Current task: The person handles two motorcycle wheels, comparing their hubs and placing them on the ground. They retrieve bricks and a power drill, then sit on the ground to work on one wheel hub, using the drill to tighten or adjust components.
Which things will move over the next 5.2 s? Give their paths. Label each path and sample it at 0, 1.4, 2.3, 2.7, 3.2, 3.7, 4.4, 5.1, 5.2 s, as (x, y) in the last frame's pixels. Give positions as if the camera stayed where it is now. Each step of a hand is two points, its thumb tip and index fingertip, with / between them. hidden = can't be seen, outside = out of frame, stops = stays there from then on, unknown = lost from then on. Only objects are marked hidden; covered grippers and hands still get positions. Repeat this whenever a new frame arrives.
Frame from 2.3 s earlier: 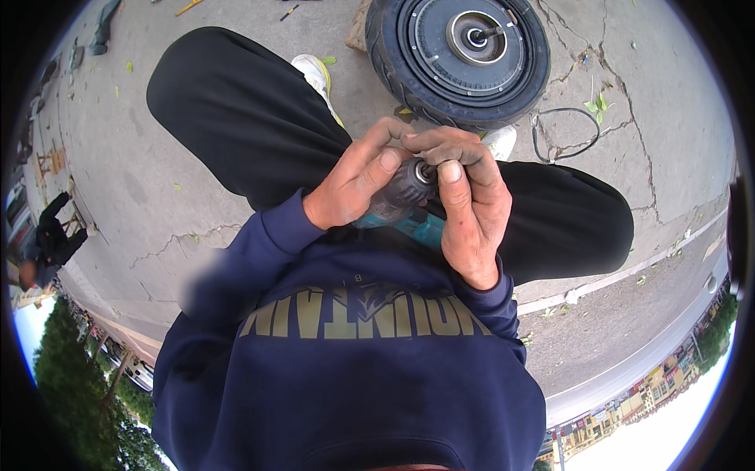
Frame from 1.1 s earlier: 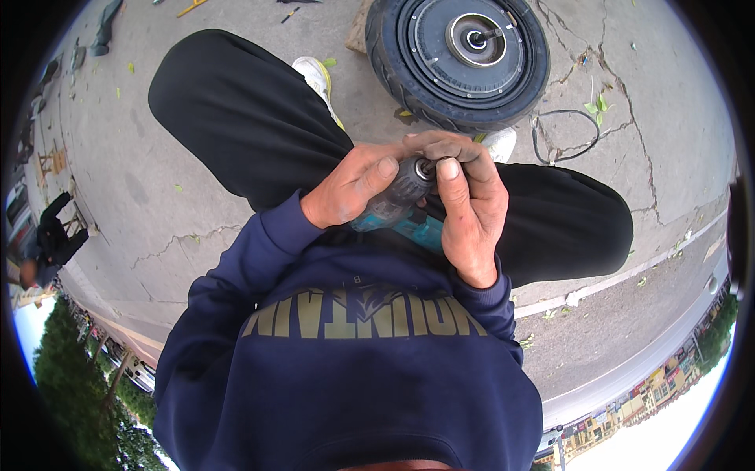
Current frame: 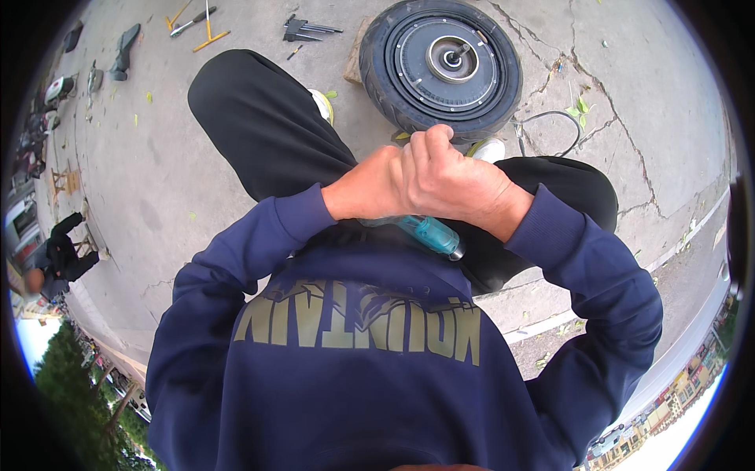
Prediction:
teal cordless power drill: (415, 224) hidden (654, 148) (597, 134) (564, 158) (517, 154) (509, 149) (492, 127) (508, 126)
left hand: (427, 209)/(441, 168) (419, 198)/(417, 155) (486, 154)/(480, 137) (397, 224)/(397, 213) (405, 232)/(404, 222) (471, 118)/(492, 130) (469, 120)/(477, 132) (470, 108)/(461, 99) (520, 119)/(506, 94)
right hand: (427, 162)/(435, 162) (404, 174)/(410, 170) (626, 128)/(623, 108) (586, 138)/(566, 124) (530, 152)/(527, 153) (487, 161)/(490, 159) (481, 159)/(484, 157) (481, 158)/(483, 140) (482, 158)/(484, 139)

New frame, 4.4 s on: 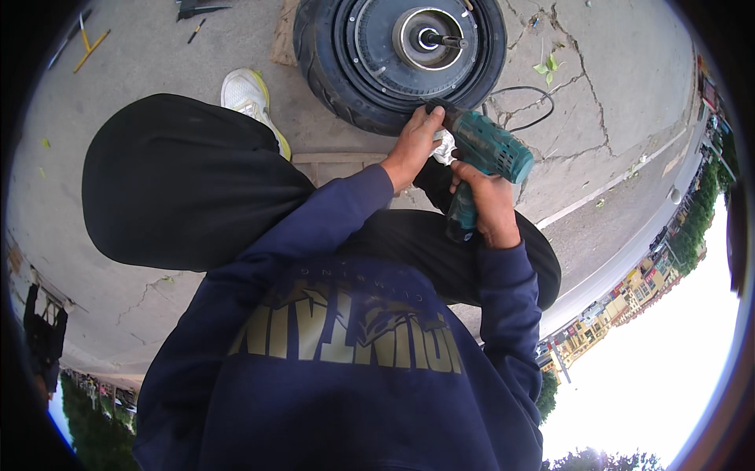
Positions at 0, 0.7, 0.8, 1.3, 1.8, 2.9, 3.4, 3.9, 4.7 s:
teal cordless power drill: (485, 145) (476, 137) (497, 145) (485, 135) (485, 134) (487, 108) (508, 119) (519, 115) (508, 101)
left hand: (439, 106)/(442, 107) (459, 130)/(441, 101) (522, 167)/(504, 115) (520, 154)/(510, 138) (519, 151)/(511, 135) (417, 97)/(418, 85) (420, 96)/(423, 84) (477, 140)/(470, 101) (505, 127)/(488, 93)
right hand: (455, 162)/(457, 154) (457, 163)/(458, 138) (458, 164)/(459, 139) (466, 157)/(470, 134) (470, 154)/(476, 133) (465, 136)/(469, 131) (478, 140)/(483, 133) (490, 132)/(490, 126) (501, 120)/(502, 100)

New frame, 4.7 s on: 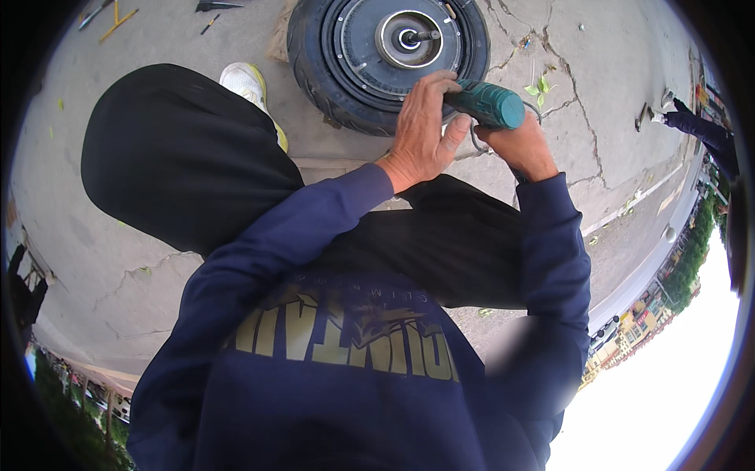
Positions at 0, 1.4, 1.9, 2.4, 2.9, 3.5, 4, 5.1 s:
teal cordless power drill: (487, 104) (508, 108) (524, 92) (506, 86) (524, 61) (511, 63) (516, 53) (498, 24)
left hand: (479, 121)/(464, 91) (562, 118)/(554, 112) (551, 90)/(539, 85) (546, 85)/(539, 85) (588, 87)/(576, 85) (570, 74)/(558, 73) (556, 38)/(546, 44) (570, 23)/(556, 25)
right hand: (482, 128)/(484, 109) (505, 134)/(514, 112) (511, 111)/(514, 103) (500, 107)/(504, 96) (510, 100)/(521, 74) (504, 89)/(511, 67) (508, 73)/(513, 59) (500, 45)/(506, 24)

